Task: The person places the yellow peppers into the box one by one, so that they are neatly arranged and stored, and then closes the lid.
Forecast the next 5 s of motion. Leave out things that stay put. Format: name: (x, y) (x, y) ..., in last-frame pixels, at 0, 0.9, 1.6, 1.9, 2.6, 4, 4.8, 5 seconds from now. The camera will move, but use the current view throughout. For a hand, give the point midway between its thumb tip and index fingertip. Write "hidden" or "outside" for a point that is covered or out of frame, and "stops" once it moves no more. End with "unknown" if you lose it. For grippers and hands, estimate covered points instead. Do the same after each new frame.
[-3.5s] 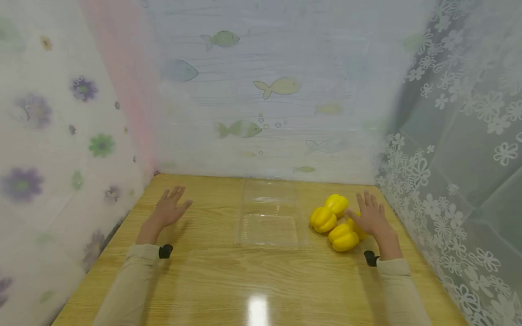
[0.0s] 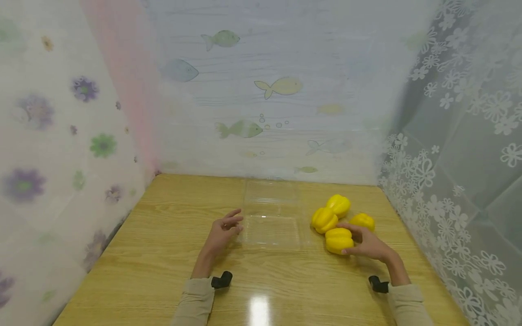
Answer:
yellow bell pepper: (338, 241) (339, 241) (340, 241) (340, 242) (340, 241) (337, 231) (330, 226) (326, 225)
right hand: (336, 237) (337, 237) (338, 237) (338, 238) (339, 236) (337, 228) (330, 224) (326, 223)

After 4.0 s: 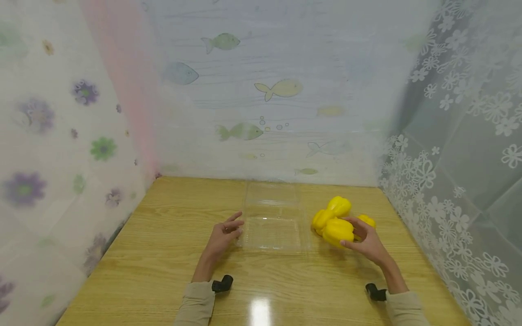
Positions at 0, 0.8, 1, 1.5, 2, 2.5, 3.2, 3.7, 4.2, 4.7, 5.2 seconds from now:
yellow bell pepper: (338, 233) (331, 228) (327, 227) (312, 228) (296, 228) (283, 226) (277, 222) (272, 220) (264, 220) (262, 219) (259, 219)
right hand: (339, 230) (331, 226) (327, 225) (314, 226) (297, 225) (284, 223) (277, 218) (272, 215) (264, 215) stops

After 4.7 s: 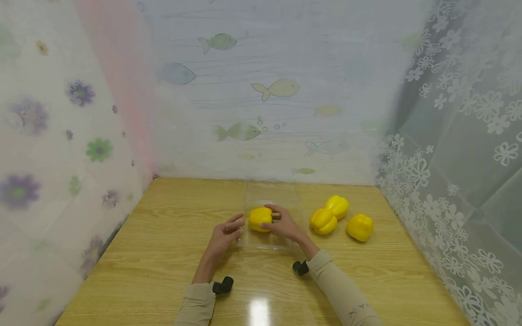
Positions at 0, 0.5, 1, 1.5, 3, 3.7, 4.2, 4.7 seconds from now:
right hand: (260, 214) (259, 215) (258, 214) (259, 214) (259, 214) (265, 213) (289, 199) (311, 204)

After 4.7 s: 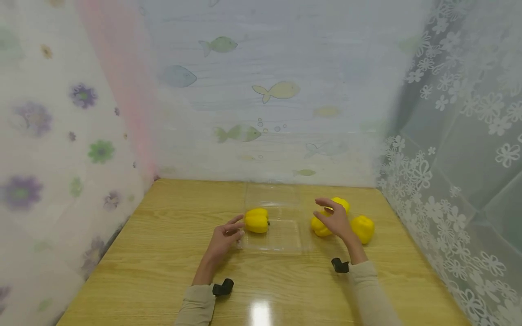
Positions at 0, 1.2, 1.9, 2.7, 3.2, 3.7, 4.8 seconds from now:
right hand: (312, 206) (322, 220) stops

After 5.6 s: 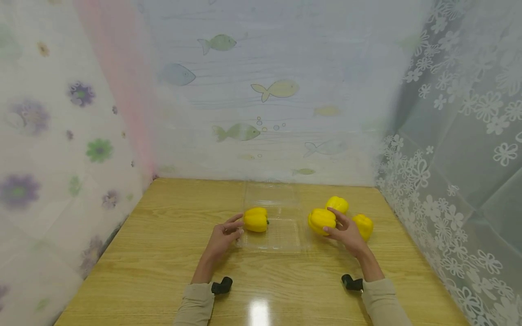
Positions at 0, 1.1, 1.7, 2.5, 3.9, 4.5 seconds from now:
yellow bell pepper: (321, 222) (318, 218) (314, 218) (302, 219) (286, 217) (284, 218)
right hand: (324, 218) (320, 215) (315, 214) (305, 214) (285, 212) (281, 212)

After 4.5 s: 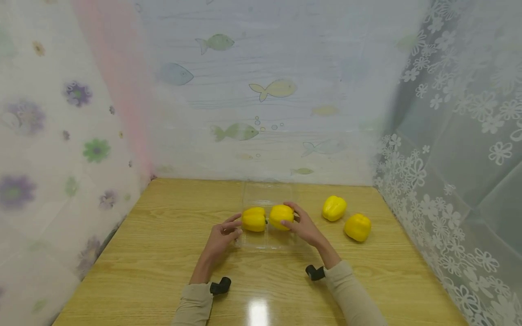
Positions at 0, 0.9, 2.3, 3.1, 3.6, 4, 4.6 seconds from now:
right hand: (279, 212) (278, 214) (279, 214) (278, 213) (278, 213) (280, 212) (298, 201)

